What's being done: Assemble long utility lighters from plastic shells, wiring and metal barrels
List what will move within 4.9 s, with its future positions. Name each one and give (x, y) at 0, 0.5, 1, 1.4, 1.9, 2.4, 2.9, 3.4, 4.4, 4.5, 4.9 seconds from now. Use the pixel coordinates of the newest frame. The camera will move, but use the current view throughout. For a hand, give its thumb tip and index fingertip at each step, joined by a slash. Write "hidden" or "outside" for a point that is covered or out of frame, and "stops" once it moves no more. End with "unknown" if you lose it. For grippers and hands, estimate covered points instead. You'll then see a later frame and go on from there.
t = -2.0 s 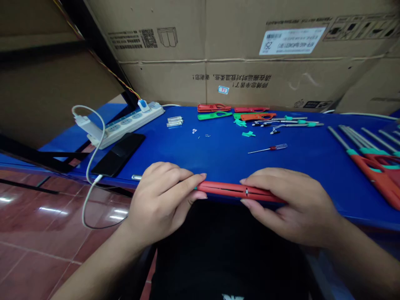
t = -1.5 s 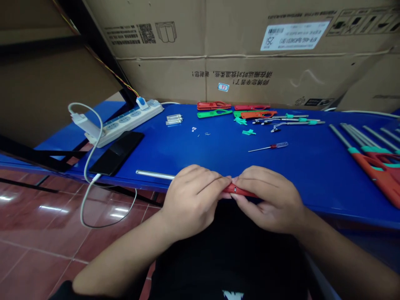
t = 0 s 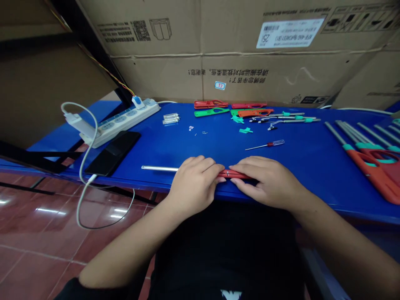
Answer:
red utility lighter with metal barrel: (224, 174) (224, 176) (223, 174) (224, 172) (221, 176) (221, 183) (219, 185) (222, 192) (218, 169) (221, 157) (215, 158)
red plastic shell half: (231, 172) (231, 174) (226, 171) (233, 170) (229, 174) (227, 181) (224, 184) (225, 190) (226, 169) (236, 162) (227, 167)
left hand: (223, 176)/(223, 172) (215, 176)/(221, 178) (218, 173)/(221, 176) (225, 174)/(223, 168) (217, 172)/(219, 173) (221, 191)/(225, 178) (223, 194)/(224, 174) (212, 192)/(221, 183) (223, 176)/(219, 166) (198, 161)/(192, 169) (217, 149)/(213, 148)
right hand: (236, 180)/(229, 172) (231, 176)/(227, 177) (231, 174)/(227, 177) (234, 176)/(231, 171) (232, 175)/(227, 173) (233, 188)/(231, 182) (234, 187)/(232, 187) (233, 195)/(231, 192) (223, 175)/(234, 178) (222, 171)/(237, 179) (214, 172)/(224, 183)

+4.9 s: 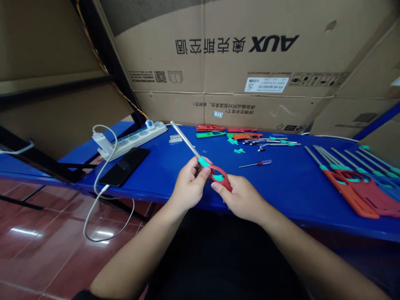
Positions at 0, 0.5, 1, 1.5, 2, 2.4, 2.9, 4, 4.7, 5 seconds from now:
red utility lighter with metal barrel: (214, 172) (211, 163) (209, 171) (213, 177) (215, 180) (212, 189) (210, 188) (213, 177) (218, 177) (222, 179)
red plastic shell half: (224, 180) (219, 164) (219, 175) (224, 190) (232, 194) (229, 197) (225, 198) (219, 194) (217, 197) (219, 200)
left hand: (216, 165)/(212, 165) (211, 161)/(208, 160) (213, 168)/(209, 165) (213, 176)/(216, 161) (212, 178)/(214, 168) (226, 198)/(224, 188) (221, 192)/(222, 186) (213, 174)/(219, 171) (222, 186)/(226, 174) (229, 193)/(231, 183)
right hand: (213, 184)/(221, 195) (218, 164)/(218, 168) (213, 181)/(215, 173) (221, 198)/(216, 172) (228, 199)/(226, 182) (227, 204)/(228, 195) (225, 200)/(221, 197) (220, 204)/(218, 184) (224, 182)/(221, 180) (221, 184)/(224, 185)

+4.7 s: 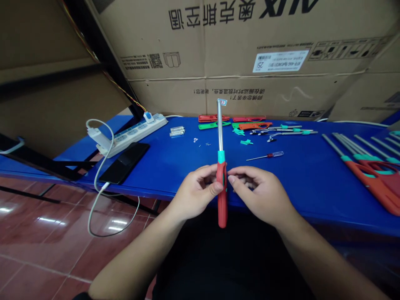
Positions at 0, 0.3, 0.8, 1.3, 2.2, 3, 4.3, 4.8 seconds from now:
red utility lighter with metal barrel: (222, 173) (227, 175) (230, 192) (228, 182) (229, 185) (215, 186) (221, 186) (219, 186)
red plastic shell half: (222, 196) (224, 198) (218, 214) (209, 193) (217, 184) (208, 184) (246, 167) (243, 168)
left hand: (227, 184)/(232, 169) (236, 191)/(237, 179) (241, 187)/(239, 195) (235, 177)/(225, 189) (206, 194)/(209, 182) (207, 195)/(209, 185) (196, 182)/(198, 178) (203, 185)/(205, 180)
right hand: (230, 178)/(226, 176) (226, 180)/(229, 181) (221, 171)/(230, 191) (251, 176)/(262, 199) (229, 194)/(223, 170) (212, 191)/(205, 184) (244, 172)/(242, 161) (233, 181)/(228, 176)

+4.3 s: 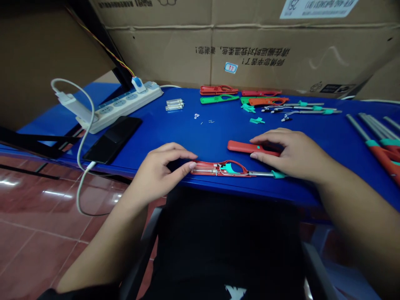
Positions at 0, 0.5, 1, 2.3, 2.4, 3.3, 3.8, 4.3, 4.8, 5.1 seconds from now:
left hand: (197, 165)/(199, 159) (205, 168)/(207, 163) (203, 169)/(207, 168) (205, 172)/(218, 168) (205, 172)/(219, 170) (203, 172)/(220, 168) (212, 175)/(221, 169) (209, 172)/(229, 166) (213, 173)/(222, 171) (212, 174)/(220, 170)
right hand: (253, 155)/(250, 142) (241, 165)/(234, 159) (225, 182)/(221, 181) (231, 185)/(222, 181) (230, 185)/(220, 180) (262, 173)/(254, 169) (250, 184)/(241, 180) (253, 188)/(243, 180) stops

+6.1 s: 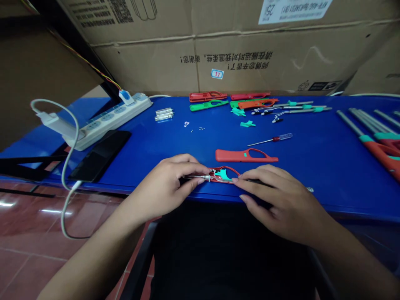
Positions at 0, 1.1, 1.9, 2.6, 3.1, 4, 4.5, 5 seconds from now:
red utility lighter with metal barrel: (223, 175) (224, 183) (211, 178) (212, 175) (219, 174) stops
left hand: (203, 179)/(214, 172) (198, 184)/(218, 172) (199, 176)/(207, 172) (203, 173)/(207, 173) (199, 176)/(210, 174) (196, 177)/(219, 177) (196, 177)/(218, 181) (205, 187)/(221, 181)
right hand: (246, 196)/(233, 182) (219, 178)/(215, 184) (215, 176)/(211, 181) (214, 171)/(212, 174) (244, 189)/(234, 183) (238, 179)/(237, 184) (239, 179)/(237, 184) (237, 177)/(235, 183)

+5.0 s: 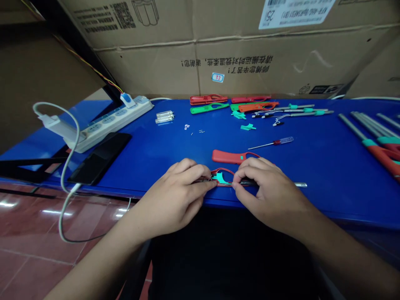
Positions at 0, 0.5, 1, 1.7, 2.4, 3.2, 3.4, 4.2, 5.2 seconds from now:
left hand: (204, 192)/(221, 186) (209, 191)/(219, 184) (218, 189)/(220, 183) (215, 186)/(222, 184) (214, 186)/(223, 184) (210, 185)/(224, 185) (209, 185)/(224, 185) (210, 184)/(224, 185) (198, 181)/(209, 178)
right hand: (237, 181)/(235, 188) (239, 185)/(234, 187) (238, 183)/(233, 184) (239, 189)/(230, 185) (235, 192)/(229, 187) (236, 190)/(230, 187) (238, 187)/(230, 185) (242, 184)/(236, 188) (222, 187)/(215, 187)

